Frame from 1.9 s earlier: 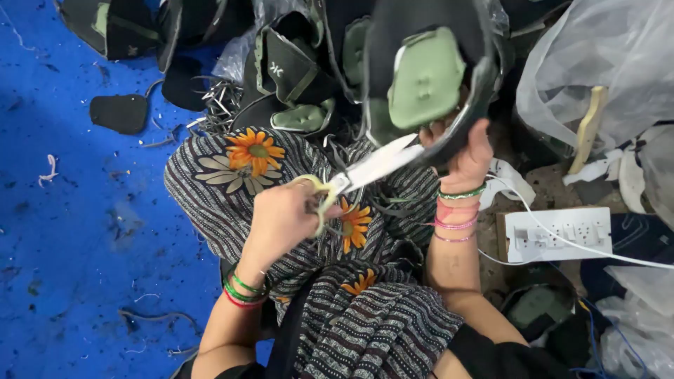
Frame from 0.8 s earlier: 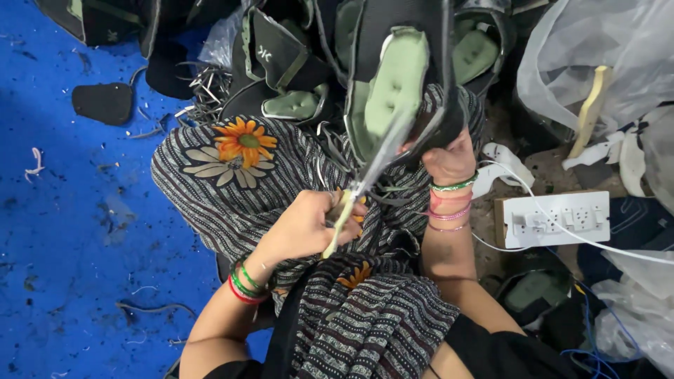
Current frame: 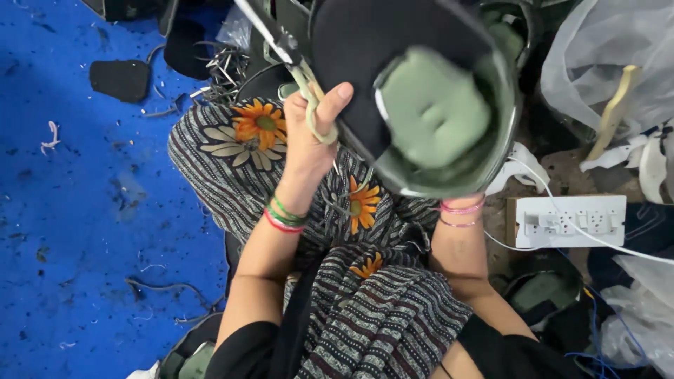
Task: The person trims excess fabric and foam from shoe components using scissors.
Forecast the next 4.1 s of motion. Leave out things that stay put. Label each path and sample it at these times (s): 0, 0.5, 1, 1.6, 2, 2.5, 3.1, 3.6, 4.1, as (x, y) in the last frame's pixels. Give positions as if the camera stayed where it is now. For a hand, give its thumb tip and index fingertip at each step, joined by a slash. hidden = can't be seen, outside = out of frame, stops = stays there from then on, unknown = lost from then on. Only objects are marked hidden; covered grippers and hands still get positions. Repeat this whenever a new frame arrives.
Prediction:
large scissors with pale yellow handles: (286, 53) (301, 104) (341, 114) (364, 132) (358, 135) (374, 151) (381, 152) (374, 156) (385, 151)
black shoe upper with green tongue: (416, 89) (437, 53) (439, 49) (438, 42) (465, 60) (471, 65) (442, 70) (442, 67) (413, 58)
left hand: (345, 89)/(322, 110) (364, 131)/(364, 127) (291, 127)/(301, 90) (320, 143)/(322, 134) (328, 158)/(325, 126) (334, 161)/(336, 153) (344, 166)/(341, 157) (338, 180)/(335, 167) (350, 173)/(346, 165)
right hand: (529, 105)/(471, 83) (521, 97)/(492, 61) (538, 85)/(499, 51) (525, 85)/(496, 45) (564, 99)/(532, 57) (565, 109)/(534, 63) (527, 112)/(508, 60) (516, 107)/(505, 60) (478, 94)/(469, 61)

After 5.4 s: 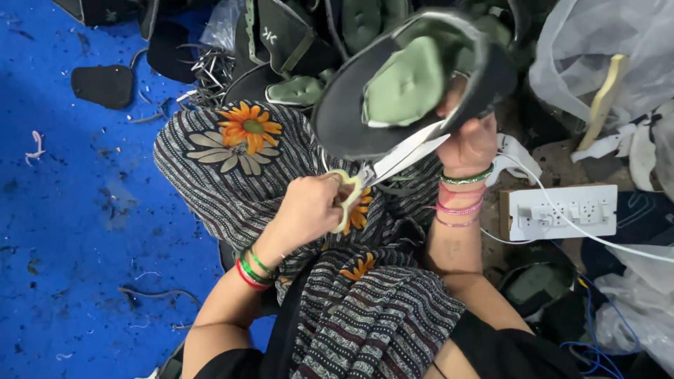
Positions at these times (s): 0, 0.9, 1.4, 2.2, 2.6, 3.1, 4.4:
large scissors with pale yellow handles: (374, 173) (261, 121) (310, 170) (375, 182) (367, 164) (370, 159) (351, 166)
black shoe upper with green tongue: (411, 82) (357, 90) (437, 81) (413, 86) (413, 73) (410, 78) (431, 96)
left hand: (351, 204)/(342, 198) (348, 151)/(335, 131) (333, 190)/(311, 178) (380, 235)/(397, 207) (379, 223)/(387, 200) (378, 221)/(387, 199) (341, 238)/(361, 214)
right hand: (472, 124)/(464, 91) (412, 130)/(406, 114) (440, 115)/(448, 85) (412, 144)/(430, 102) (405, 136)/(425, 102) (405, 143)/(423, 105) (434, 162)/(442, 131)

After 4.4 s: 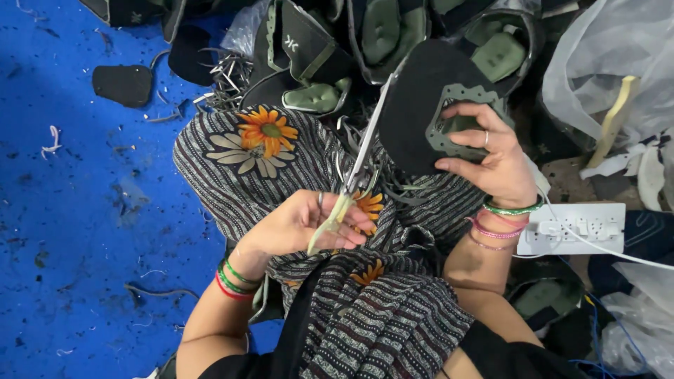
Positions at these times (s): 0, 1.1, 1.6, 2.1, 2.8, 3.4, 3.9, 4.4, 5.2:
large scissors with pale yellow handles: (356, 171) (318, 102) (322, 99) (280, 109) (279, 113) (262, 105) (313, 169) (365, 191) (372, 176)
black shoe upper with green tongue: (437, 105) (427, 126) (409, 139) hidden hidden hidden hidden hidden hidden
black shoe upper with green tongue: (386, 29) (386, 29) (386, 29) (386, 29) outside (367, 75) (426, 81) (421, 91) (406, 92)
left hand: (343, 241)/(364, 219) (359, 170)/(341, 130) (348, 152)/(335, 136) (321, 139)/(308, 103) (331, 144)/(331, 148) (334, 123)/(333, 91) (387, 211)/(377, 204) (370, 228)/(332, 209) (357, 200)/(334, 182)
right hand: (438, 170)/(447, 140) (483, 147)/(457, 122) (412, 104)/(439, 84) outside (377, 60)/(384, 61) (434, 116)/(433, 84) (509, 114)/(487, 105) (496, 123)/(481, 84) (502, 108)/(478, 80)

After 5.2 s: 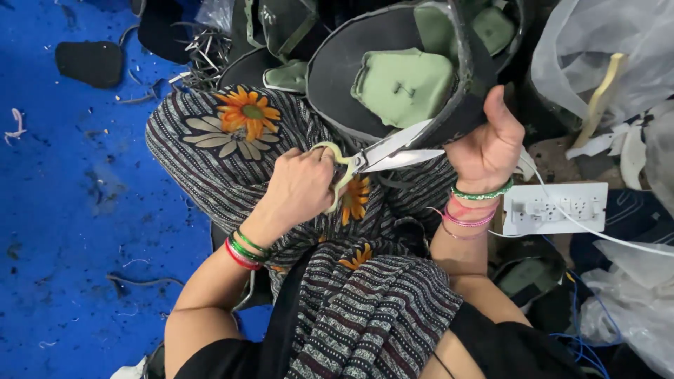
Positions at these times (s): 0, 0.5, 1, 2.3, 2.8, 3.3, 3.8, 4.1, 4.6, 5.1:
large scissors with pale yellow handles: (363, 161) (366, 166) (360, 165) (360, 159) (365, 180) (368, 169) (367, 165) (365, 167) (361, 158) (360, 154)
black shoe upper with green tongue: (402, 76) (396, 72) (397, 66) (416, 62) (431, 63) (424, 63) (417, 64) (409, 74) (406, 69) (393, 69)
left hand: (348, 187)/(323, 168) (363, 197)/(326, 179) (352, 191)/(333, 185) (362, 192)/(346, 194) (357, 224)/(332, 210) (363, 206)/(348, 198) (360, 203)/(338, 201) (357, 208)/(340, 199) (353, 189)/(337, 192) (358, 197)/(331, 196)
right hand: (502, 89)/(477, 57) (476, 97)/(469, 59) (464, 97)/(463, 55) (443, 122)/(475, 76) (488, 125)/(483, 85) (443, 137)/(460, 84) (452, 140)/(454, 89) (447, 129)/(451, 84) (427, 127)/(445, 81) (404, 142)/(424, 86)

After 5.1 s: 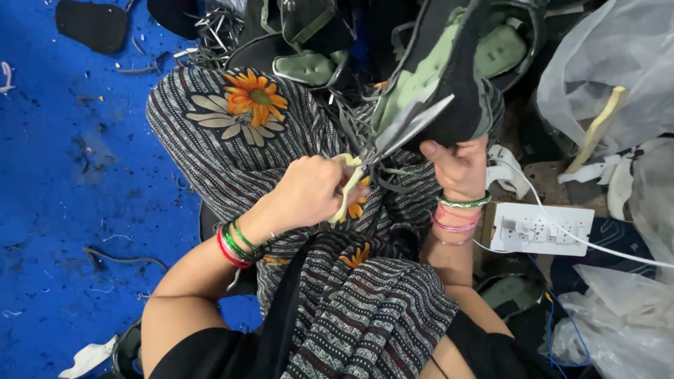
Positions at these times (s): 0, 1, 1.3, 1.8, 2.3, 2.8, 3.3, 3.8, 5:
large scissors with pale yellow handles: (374, 154) (291, 79) (274, 74) (297, 110) (342, 129) (350, 136) (350, 141) (360, 146) (369, 148)
black shoe upper with green tongue: (434, 72) (419, 118) (421, 75) (453, 69) (458, 69) (435, 72) (420, 73) (408, 75) (404, 78)
left hand: (369, 195)/(340, 192) (342, 152)/(345, 105) (352, 95)/(329, 113) (302, 132)/(296, 115) (303, 133)/(301, 126) (316, 143)/(312, 129) (310, 146)/(313, 126) (318, 153)/(319, 141) (331, 162)/(329, 155)
right hand: (420, 147)/(446, 95) (506, 128)/(475, 103) (513, 120)/(480, 79) (503, 129)/(492, 90) (508, 140)/(495, 86) (480, 145)/(492, 71) (466, 145)/(476, 76) (452, 141)/(469, 74) (480, 110)/(462, 91)

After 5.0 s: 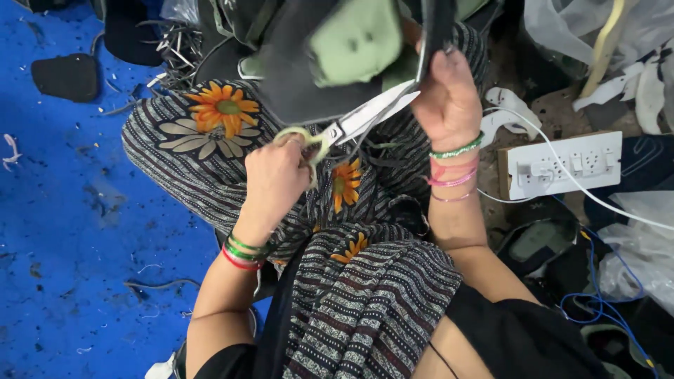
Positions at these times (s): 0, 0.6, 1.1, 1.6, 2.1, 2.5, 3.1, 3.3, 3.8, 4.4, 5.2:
large scissors with pale yellow handles: (340, 131) (349, 147) (359, 150) (359, 139) (357, 128) (355, 125) (358, 123) (363, 116) (349, 128) (214, 74) (295, 151)
black shoe upper with green tongue: (353, 47) (377, 62) (376, 65) (371, 52) (372, 47) (378, 40) (392, 32) (400, 30) (381, 38) (362, 87) (375, 53)
left hand: (304, 155)/(300, 148) (327, 183)/(310, 166) (335, 184)/(322, 172) (332, 174)/(322, 152) (344, 169)/(327, 157) (340, 164)/(327, 163) (324, 161)/(319, 142) (335, 155)/(330, 149) (340, 160)/(324, 153) (311, 114)/(309, 90) (337, 181)/(329, 150)
right hand: (446, 63)/(423, 44) (438, 96)/(443, 53) (442, 99)/(444, 64) (428, 98)/(438, 60) (415, 89)/(430, 50) (405, 97)/(426, 52) (437, 88)/(461, 48) (427, 90)/(449, 55) (419, 101)/(439, 47) (372, 142)/(372, 92) (438, 106)/(416, 51)

